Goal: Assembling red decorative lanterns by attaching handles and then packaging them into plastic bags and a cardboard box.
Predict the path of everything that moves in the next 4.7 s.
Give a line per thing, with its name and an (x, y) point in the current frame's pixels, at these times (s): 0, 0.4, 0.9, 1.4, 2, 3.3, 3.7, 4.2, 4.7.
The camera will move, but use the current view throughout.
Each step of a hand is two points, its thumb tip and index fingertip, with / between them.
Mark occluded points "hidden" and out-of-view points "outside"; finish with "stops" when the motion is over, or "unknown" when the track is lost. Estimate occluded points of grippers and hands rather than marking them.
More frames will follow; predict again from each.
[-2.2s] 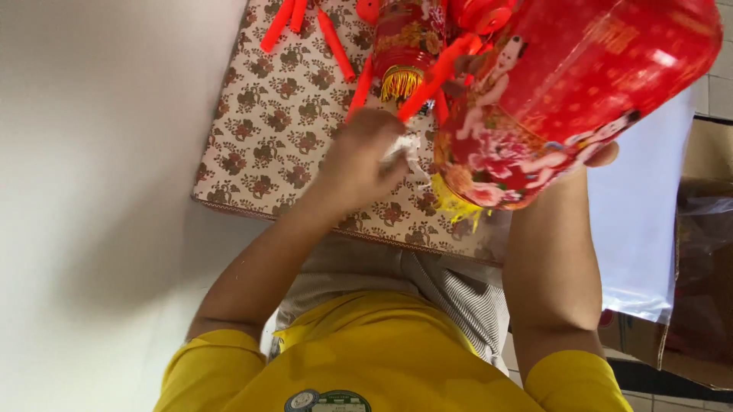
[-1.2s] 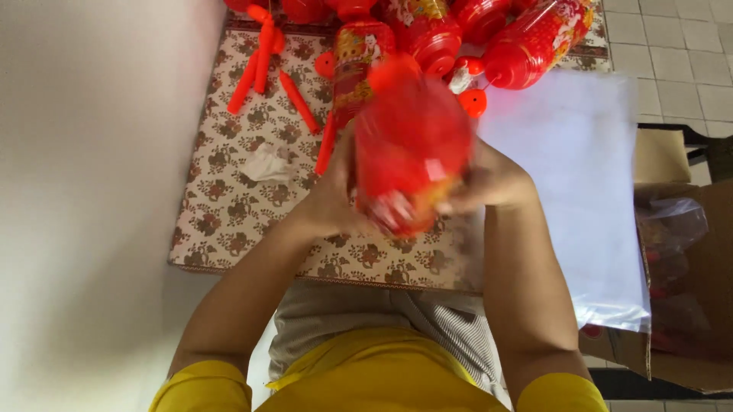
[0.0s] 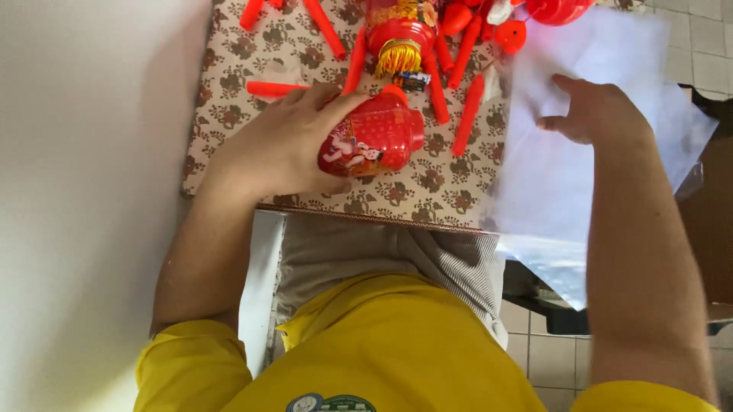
red lantern with children print and handle: (364, 137) (353, 133) (354, 145) (358, 168) (366, 178) (349, 164) (351, 166) (359, 166) (351, 159)
clear plastic bag: (567, 143) (574, 143) (573, 146) (566, 159) (566, 156) (562, 167) (560, 171) (555, 170) (537, 140)
stack of clear plastic bags: (601, 154) (617, 132) (628, 98) stops
left hand: (350, 195)/(365, 94) (333, 183)/(332, 110) (324, 176)/(322, 144) (321, 199)/(319, 159) (318, 210)/(361, 129) (312, 205)/(329, 126) (316, 206)/(328, 122) (319, 204)/(335, 133) (311, 197)/(323, 126)
right hand: (542, 123)/(560, 75) (530, 192)/(523, 171) (521, 200)/(516, 178) (524, 160)/(528, 136) (504, 168)/(489, 135) (499, 181)/(504, 144) (493, 177)/(498, 170) (509, 122)/(511, 89) (595, 77)/(588, 82)

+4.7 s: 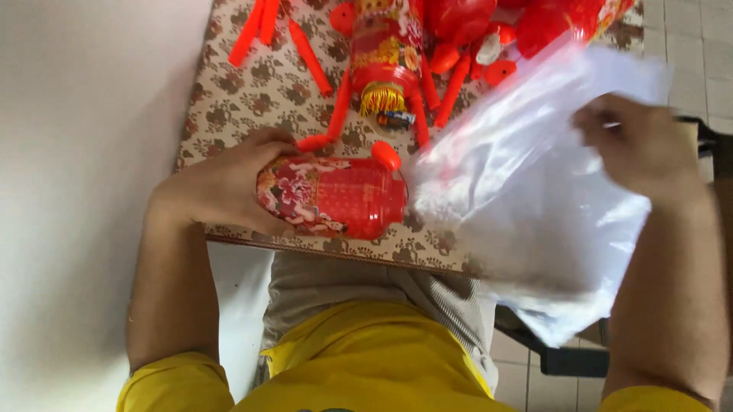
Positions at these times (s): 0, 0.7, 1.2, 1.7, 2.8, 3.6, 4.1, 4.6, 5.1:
red lantern with children print and handle: (330, 197) (324, 191) (320, 190) (324, 189) (344, 185) (414, 211) (442, 246) (455, 240) (421, 269)
clear plastic bag: (527, 177) (541, 207) (536, 200) (537, 202) (525, 195) (465, 215) (441, 217) (477, 194) (471, 228)
left hand: (285, 237)/(303, 162) (287, 240)/(301, 156) (285, 239)/(295, 151) (289, 237)/(304, 149) (302, 236)/(309, 136) (395, 248)/(411, 163) (408, 231)/(455, 210) (320, 171)/(374, 152) (397, 214)/(399, 192)
right hand: (585, 118)/(579, 121) (583, 220)/(597, 228) (496, 216)/(487, 198) (495, 202)/(500, 184) (513, 181)/(512, 178) (455, 172)/(463, 130) (423, 158)/(420, 164) (571, 134)/(547, 146) (573, 249)/(564, 243)

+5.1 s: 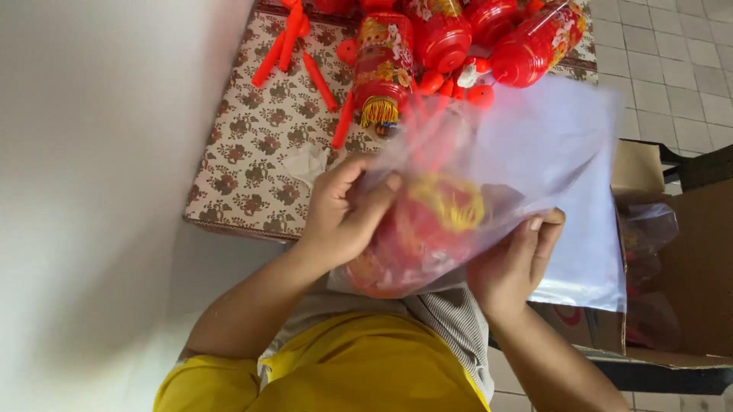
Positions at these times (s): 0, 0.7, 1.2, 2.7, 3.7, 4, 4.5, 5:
red lantern with children print and handle: (412, 238) (393, 278) (396, 284) (427, 261) outside outside (659, 314) (672, 308)
clear plastic bag: (452, 200) (405, 229) (407, 236) (432, 258) outside outside (664, 312) (677, 305)
left hand: (390, 185)/(392, 167) (339, 183)/(354, 217) (365, 206)/(368, 209) (370, 309)/(361, 230) (710, 256)/outside outside (648, 331)/(667, 307) (631, 316)/(638, 294)
right hand: (540, 219)/(532, 215) (462, 237)/(460, 244) (496, 237)/(468, 265) (457, 321)/(469, 229) (714, 277)/outside (695, 342)/(722, 350) (701, 361)/(719, 345) (692, 352)/(716, 341)

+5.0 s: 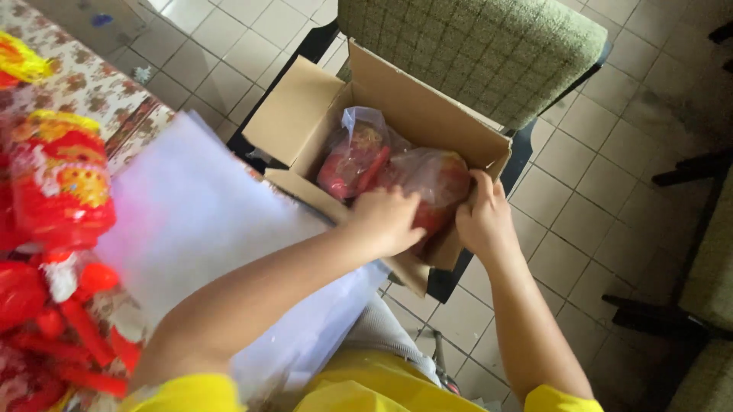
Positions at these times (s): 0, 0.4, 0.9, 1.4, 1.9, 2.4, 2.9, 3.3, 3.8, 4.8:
red lantern with children print and handle: (428, 192) (416, 202) stops
clear plastic bag: (428, 187) (413, 195) stops
stack of clear plastic bags: (218, 240) (218, 240) (218, 240) (234, 255) (241, 244) (237, 255) (230, 258) (234, 255) (221, 269) (223, 287)
left hand: (416, 232)/(406, 206) (147, 364)/(130, 353) outside outside (187, 389)/(173, 364) (218, 379)/(200, 345) (209, 395)/(216, 367) (211, 382)/(213, 354) (87, 407)/outside outside
right hand: (468, 206)/(473, 174) (324, 270)/(310, 260) (218, 312)/(199, 299) (218, 310)/(197, 293) (223, 305)/(198, 287) (245, 197)/(261, 155) (259, 210)/(269, 159) (267, 189)/(272, 159) (200, 272)/(168, 269) outside

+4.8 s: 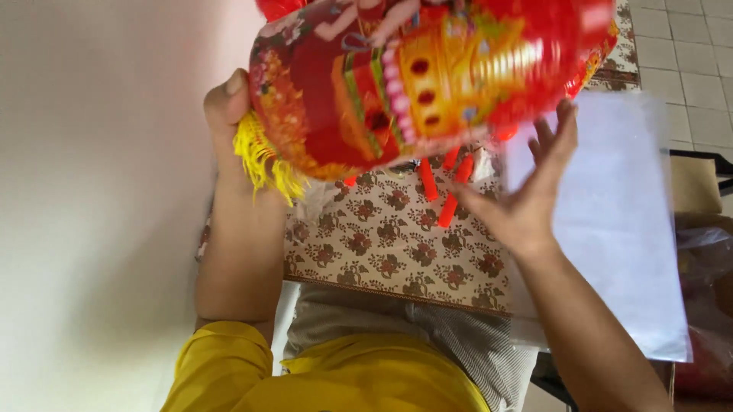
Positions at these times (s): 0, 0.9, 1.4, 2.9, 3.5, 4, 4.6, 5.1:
red lantern with gold print and yellow tassel: (418, 80) (315, 242) (282, 146) stops
red lantern handle tube: hidden (507, 233) (438, 187) (444, 184) (452, 188) stops
small red handle cap: hidden (480, 226) (421, 178) (425, 180) (425, 188) (428, 186) stops
left hand: (246, 86)/(303, 56) (263, 205)/(292, 198) (375, 181)/(371, 147) (428, 198)/(423, 184) (429, 201)/(421, 191) (428, 199)/(423, 188) (429, 202)/(426, 194) (429, 196)/(425, 191)
right hand: (453, 180)/(569, 110) (500, 242)/(475, 220) (459, 197)/(434, 181) (441, 182)/(427, 180) (436, 196)/(431, 188) (443, 185)/(427, 187) (441, 200)/(431, 197) (444, 189)/(433, 192)

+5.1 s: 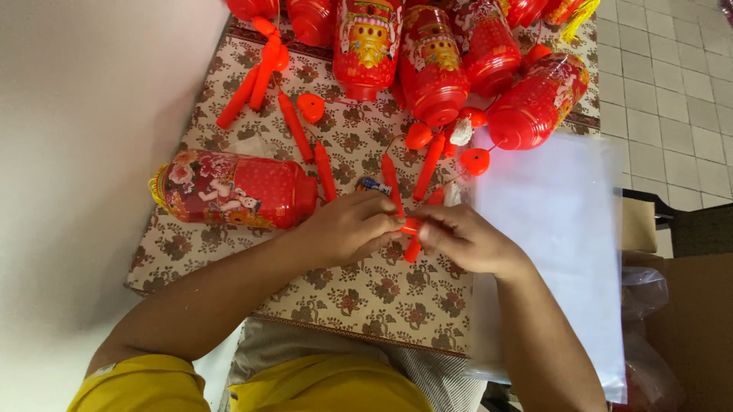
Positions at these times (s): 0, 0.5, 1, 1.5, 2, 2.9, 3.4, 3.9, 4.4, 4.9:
red lantern handle tube: (420, 228) (426, 221) (429, 223) (437, 176) (434, 182) (409, 203) (420, 200) (407, 208) (424, 196) (414, 202)
small red handle cap: (400, 225) (400, 219) (396, 219) (370, 208) (361, 244) stops
black and orange AA battery: (378, 185) (378, 185) (378, 185) (378, 185) (380, 188) (367, 193) (375, 192) (386, 197) hidden hidden
left hand: (398, 237)/(394, 230) (396, 227)/(397, 216) (397, 229)/(394, 218) (356, 197)/(376, 178) (376, 202)/(379, 181) (384, 201)/(387, 186) (379, 201)/(377, 179) (379, 195)/(394, 177) (376, 186)/(384, 173) (377, 187)/(382, 173)
right hand: (415, 231)/(402, 231) (410, 223)/(403, 210) (417, 229)/(408, 200) (448, 188)/(435, 167) (442, 191)/(434, 173) (415, 208)/(406, 187) (422, 206)/(408, 188) (410, 211)/(399, 191) (426, 204)/(415, 184) (419, 205)/(408, 185)

